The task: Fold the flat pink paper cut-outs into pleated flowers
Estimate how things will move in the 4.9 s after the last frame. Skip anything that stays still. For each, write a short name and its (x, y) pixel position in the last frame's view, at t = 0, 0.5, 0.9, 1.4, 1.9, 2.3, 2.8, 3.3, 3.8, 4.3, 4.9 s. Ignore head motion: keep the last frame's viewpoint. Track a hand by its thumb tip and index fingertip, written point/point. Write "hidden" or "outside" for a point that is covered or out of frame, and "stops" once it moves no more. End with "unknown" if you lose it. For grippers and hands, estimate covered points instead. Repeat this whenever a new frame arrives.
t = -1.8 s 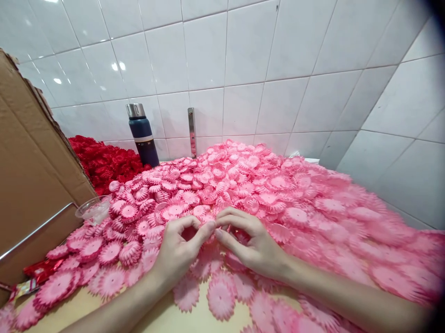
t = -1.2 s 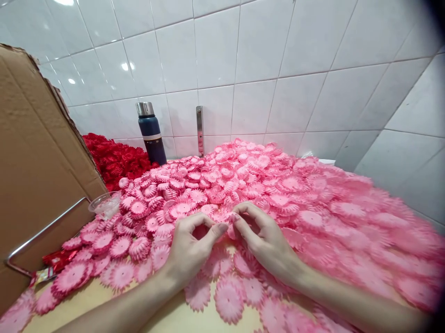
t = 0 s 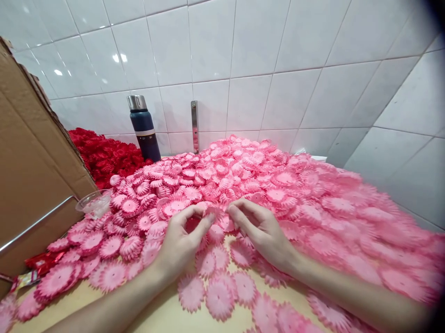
pink paper flower cut-outs: (220, 216) (216, 223) (217, 228) (224, 225) (211, 232) (218, 223) (218, 230) (224, 227) (220, 233) (219, 230) (219, 239)
left hand: (215, 214)/(214, 221) (217, 219)/(213, 233) (218, 222)/(207, 243) (226, 227)/(213, 240) (213, 216)/(202, 238) (216, 218)/(211, 230) (219, 223)/(204, 244) (229, 234)/(205, 248) (223, 225)/(215, 239) (221, 226)/(204, 245) (228, 237)/(210, 248)
right hand: (228, 210)/(225, 218) (223, 222)/(220, 229) (219, 232)/(217, 232) (228, 216)/(228, 223) (239, 199)/(239, 208) (229, 215)/(229, 214) (221, 232)/(219, 230) (233, 211)/(231, 218) (226, 228)/(221, 234) (224, 232)/(222, 228) (224, 237)/(217, 240)

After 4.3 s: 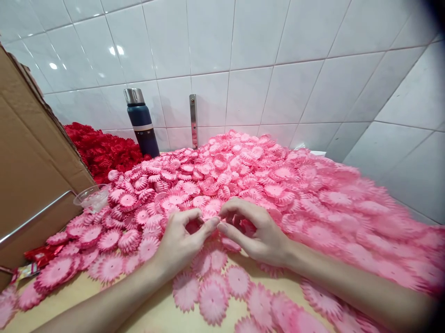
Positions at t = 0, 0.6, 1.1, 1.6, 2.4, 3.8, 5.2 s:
pink paper flower cut-outs: (216, 223) (217, 231) (221, 222) (222, 216) (213, 218) (219, 214) (217, 220)
left hand: (219, 219)/(202, 238) (225, 229)/(207, 241) (225, 222)/(207, 238) (219, 218)/(206, 238) (214, 213)/(217, 219) (224, 227)/(224, 204) (219, 217)/(214, 216)
right hand: (221, 224)/(219, 220) (221, 230)/(214, 233) (226, 212)/(226, 219) (229, 204)/(230, 212) (220, 219)/(218, 221) (228, 211)/(224, 214) (225, 221)/(220, 224)

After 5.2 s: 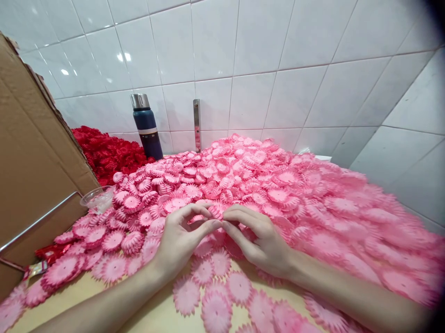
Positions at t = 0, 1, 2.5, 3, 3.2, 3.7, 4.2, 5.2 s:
pink paper flower cut-outs: (219, 224) (217, 214) (220, 228) (232, 204) (223, 213) (220, 228) (222, 223) (219, 221)
left hand: (221, 221)/(216, 220) (217, 218)/(218, 225) (220, 219)/(216, 230) (205, 224)/(196, 240) (211, 225)/(201, 229) (223, 223)/(218, 233) (221, 226)/(223, 234) (210, 225)/(204, 224)
right hand: (226, 225)/(222, 228) (225, 225)/(219, 227) (227, 219)/(224, 224) (237, 198)/(238, 211) (233, 204)/(233, 213) (229, 228)/(223, 234) (226, 225)/(224, 229) (227, 219)/(226, 226)

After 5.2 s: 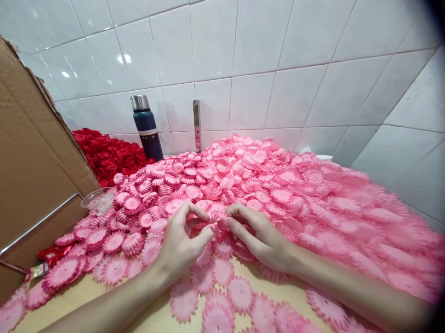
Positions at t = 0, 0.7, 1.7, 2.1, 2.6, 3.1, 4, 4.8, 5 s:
left hand: (210, 226)/(205, 225) (217, 217)/(210, 223) (223, 226)/(219, 232) (222, 223)/(220, 229) (221, 223)/(221, 230) (219, 224)/(222, 231) (214, 225)/(217, 236) (218, 222)/(218, 230) (217, 221)/(214, 234)

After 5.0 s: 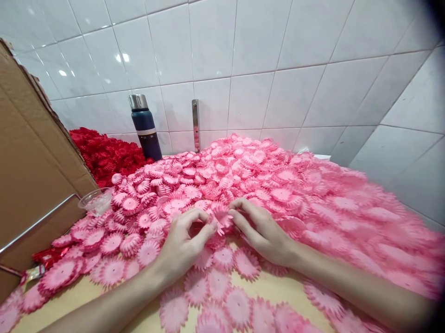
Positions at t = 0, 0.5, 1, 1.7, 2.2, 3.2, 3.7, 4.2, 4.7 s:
pink paper flower cut-outs: (222, 219) (223, 211) (228, 205) (221, 218) (221, 218) (226, 215) (213, 215) (218, 220) (222, 223)
left hand: (216, 222)/(213, 234) (208, 219)/(196, 239) (214, 221)/(204, 213) (210, 211)/(205, 219) (212, 216)/(198, 211) (198, 209)/(191, 210) (207, 213)/(204, 208) (223, 226)/(221, 227) (220, 225)/(224, 229)
right hand: (232, 213)/(230, 220) (238, 203)/(237, 213) (238, 202)/(237, 211) (233, 211)/(233, 218) (229, 226)/(229, 220) (230, 213)/(218, 198) (228, 228)/(213, 209) (227, 227)/(222, 224) (229, 223)/(223, 223)

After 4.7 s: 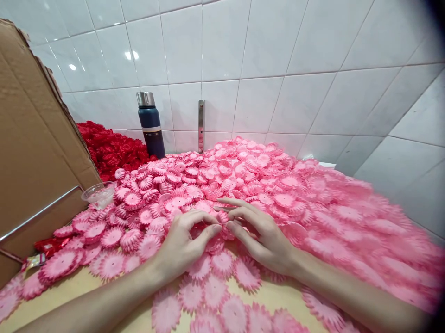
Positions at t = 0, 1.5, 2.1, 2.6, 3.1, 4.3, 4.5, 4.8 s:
pink paper flower cut-outs: (223, 224) (234, 207) (225, 217) (220, 218) (220, 218) (218, 216) (218, 218) (222, 219)
left hand: (221, 225)/(225, 230) (201, 216)/(202, 213) (218, 220)/(208, 216) (209, 209)/(204, 231) (212, 213)/(207, 221) (204, 214)/(208, 210) (212, 220)/(211, 214) (211, 213)/(199, 217)
right hand: (231, 224)/(224, 224) (244, 200)/(239, 203) (238, 209)/(233, 213) (236, 212)/(232, 217) stops

